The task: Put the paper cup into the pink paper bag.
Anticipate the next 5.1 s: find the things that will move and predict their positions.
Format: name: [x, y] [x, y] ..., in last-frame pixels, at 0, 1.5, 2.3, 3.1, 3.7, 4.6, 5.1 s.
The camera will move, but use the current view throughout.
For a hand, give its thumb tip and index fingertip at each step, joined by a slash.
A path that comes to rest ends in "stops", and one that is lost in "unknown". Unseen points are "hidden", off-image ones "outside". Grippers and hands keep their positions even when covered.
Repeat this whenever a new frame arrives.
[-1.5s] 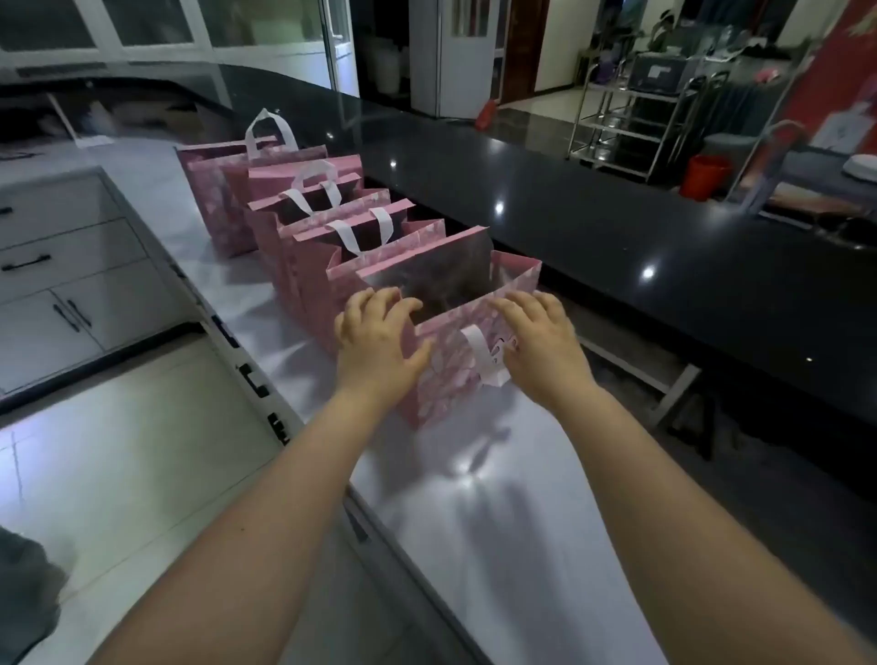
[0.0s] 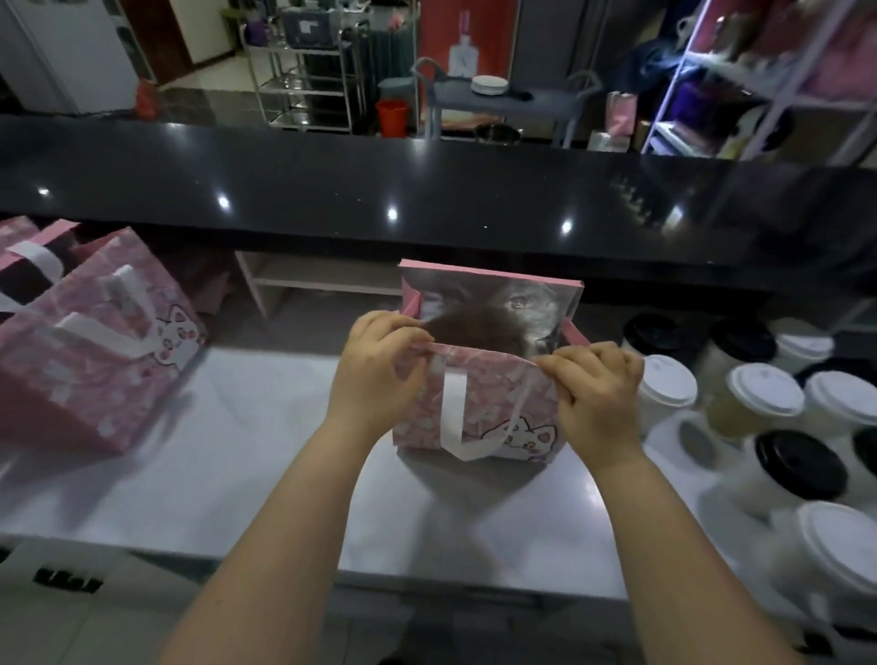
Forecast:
pink paper bag with cat print: [482, 377] [446, 361] [446, 361] [493, 389] [476, 385] [467, 380] [478, 377]
paper cup with white lid: [826, 551] [834, 542] [794, 313] [469, 349] [436, 359] [427, 353] hidden
left hand: [423, 360]/[426, 348] [754, 526]/[761, 494] [618, 310]/[628, 280] [422, 377]/[443, 272] [416, 396]/[430, 282] [423, 366]/[419, 286] [548, 361]/[544, 330]
right hand: [561, 370]/[544, 358] [792, 552]/[848, 522] [731, 344]/[772, 267] [469, 367]/[473, 310] [444, 383]/[449, 318] [432, 364]/[431, 314] [570, 383]/[563, 348]

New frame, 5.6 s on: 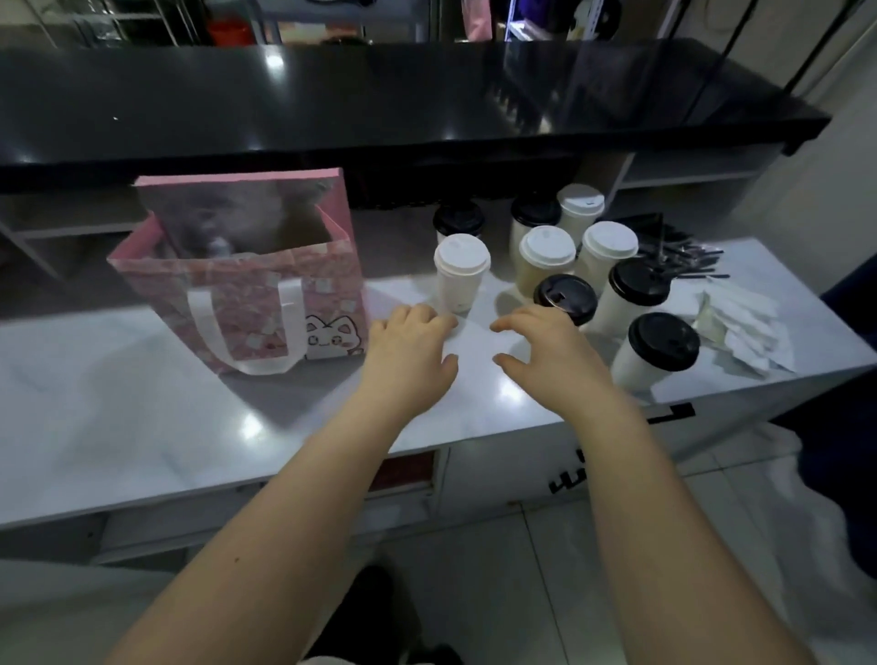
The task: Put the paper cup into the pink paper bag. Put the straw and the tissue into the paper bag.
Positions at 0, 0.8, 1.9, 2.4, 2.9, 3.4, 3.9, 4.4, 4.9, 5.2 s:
pink paper bag with cat print: [254, 281] [254, 281] [254, 281] [258, 293] [276, 286] [282, 293] [293, 293] [299, 294] [275, 300] [275, 300]
paper cup with white lid: [462, 271] [457, 263] [396, 133] [251, 211] [340, 278] [315, 275] [308, 276] [307, 280] [303, 263] [303, 263]
left hand: [453, 348]/[451, 311] [436, 272]/[434, 240] [278, 217]/[266, 180] [214, 257]/[224, 182] [230, 316]/[216, 181] [232, 311]/[213, 182] [239, 311]/[212, 185] [235, 250]/[217, 176] [379, 207]/[392, 171] [615, 273]/[625, 247]
right hand: [496, 353]/[493, 324] [448, 287]/[450, 237] [380, 162]/[395, 79] [218, 227]/[221, 170] [317, 276]/[316, 235] [306, 275]/[289, 230] [274, 297]/[283, 245] [267, 252]/[276, 221] [432, 230]/[429, 209] [667, 312]/[658, 284]

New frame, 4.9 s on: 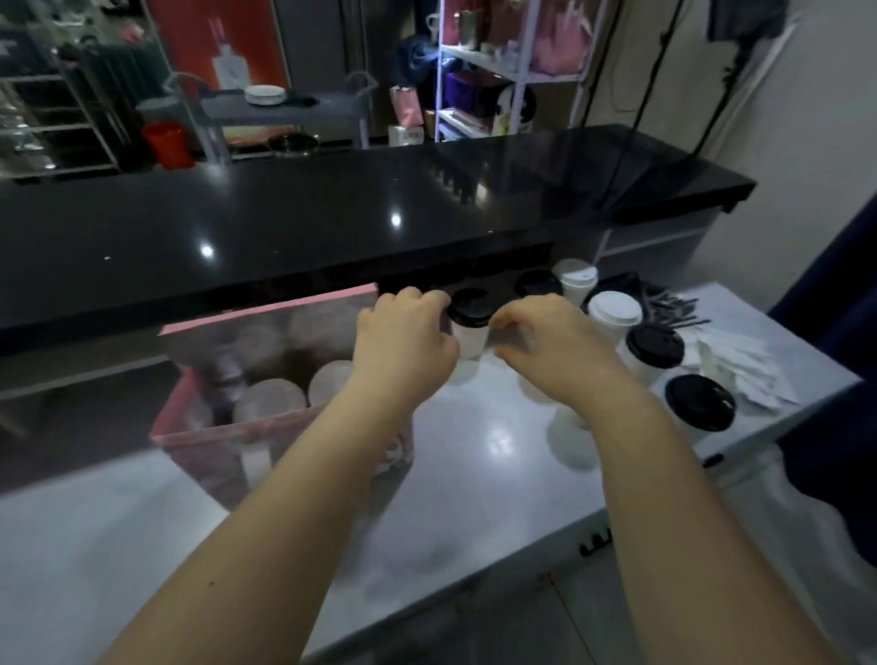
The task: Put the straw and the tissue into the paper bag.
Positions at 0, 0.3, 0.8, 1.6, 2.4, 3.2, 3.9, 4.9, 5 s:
bunch of wrapped black straws: hidden hidden hidden hidden hidden [624, 299] [651, 258] [538, 561] [501, 544]
left hand: [442, 329]/[445, 290] [673, 358]/[669, 330] [847, 409]/[838, 389] [695, 300]/[684, 287] [656, 305]/[633, 293] [640, 302]/[619, 287] [666, 287]/[643, 269] outside outside
right hand: [499, 344]/[489, 323] [731, 390]/[714, 363] outside [743, 290]/[730, 280] [647, 294]/[637, 296] [632, 299]/[631, 297] [663, 265]/[663, 270] [546, 545]/[543, 547] [506, 532]/[509, 531]

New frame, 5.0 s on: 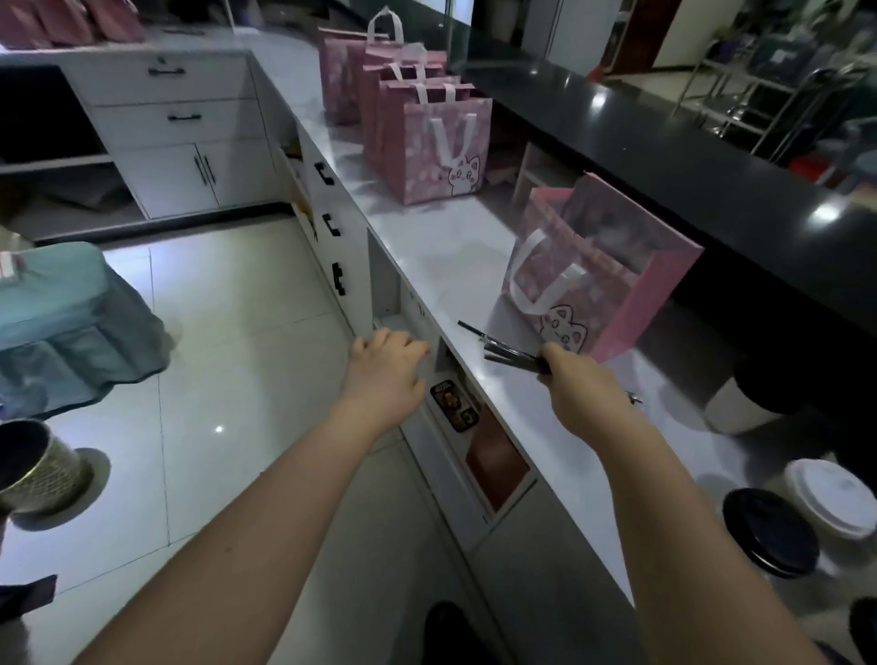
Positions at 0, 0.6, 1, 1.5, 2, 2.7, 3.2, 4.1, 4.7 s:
pink paper bag with cat print: [596, 271] [596, 271] [579, 287] [582, 303] [584, 305] [576, 293] stops
bunch of wrapped black straws: [534, 363] [576, 141] [601, 176] [591, 226] [585, 246] hidden hidden hidden hidden
left hand: [421, 372]/[427, 343] [533, 194]/[537, 175] [575, 206]/[585, 204] [559, 214]/[598, 177] [574, 200]/[605, 174] [649, 372]/[704, 367] outside outside outside
right hand: [544, 366]/[545, 370] [591, 170]/[588, 166] [605, 210]/[599, 200] [610, 244]/[601, 235] [581, 249]/[586, 232] [670, 411]/[684, 390] outside outside outside

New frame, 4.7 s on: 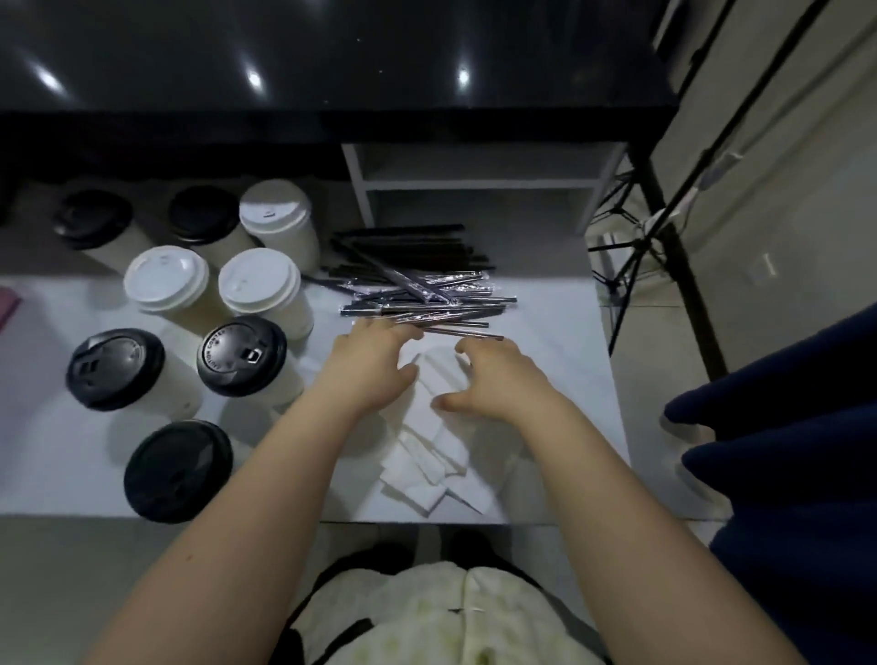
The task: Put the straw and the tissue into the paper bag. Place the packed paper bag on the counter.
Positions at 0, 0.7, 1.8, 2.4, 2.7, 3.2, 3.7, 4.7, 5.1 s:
pink paper bag with cat print: [7, 304] [7, 304] [7, 304] [7, 304] [7, 304] [7, 304] [7, 304] [12, 305] [34, 293]
bunch of white tissues: [445, 384] [444, 330] outside outside outside outside outside hidden hidden
left hand: [415, 364]/[420, 329] [373, 325]/[371, 289] outside outside outside outside outside outside outside
right hand: [434, 397]/[459, 357] [472, 312]/[467, 305] outside outside outside outside outside outside outside

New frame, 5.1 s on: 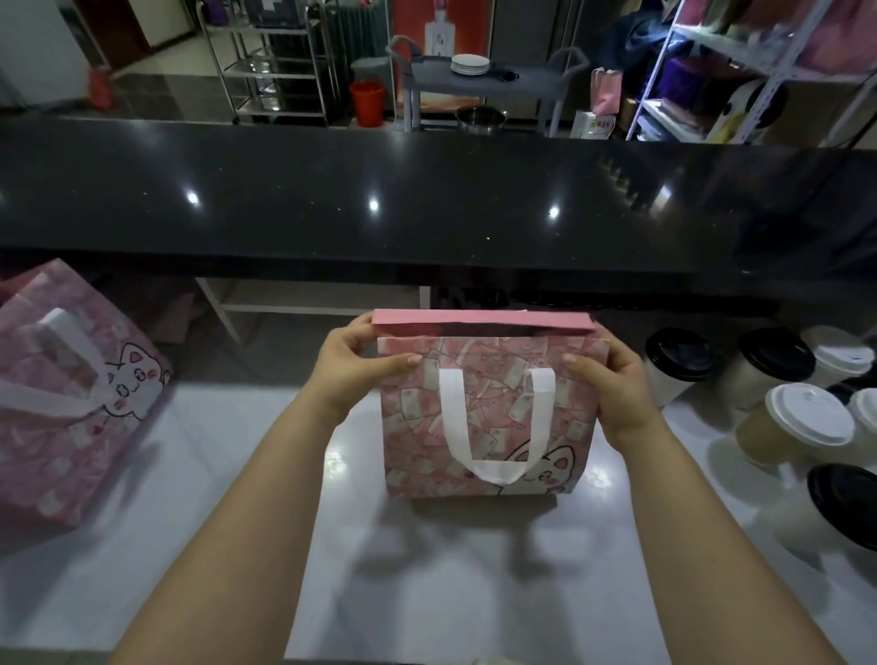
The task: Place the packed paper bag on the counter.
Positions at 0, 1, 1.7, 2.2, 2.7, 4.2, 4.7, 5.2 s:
pink paper bag with cat print: [484, 409] [476, 425] [487, 426] [478, 432] [464, 421] [49, 550] outside hidden
left hand: [423, 356]/[415, 338] [443, 363]/[432, 342] [474, 357]/[487, 357] [400, 364]/[411, 364] [352, 369]/[372, 358] outside unknown
right hand: [557, 362]/[561, 339] [534, 363]/[526, 341] [499, 368]/[493, 366] [523, 369]/[523, 372] [568, 353]/[545, 347] [250, 499]/[225, 463] outside unknown

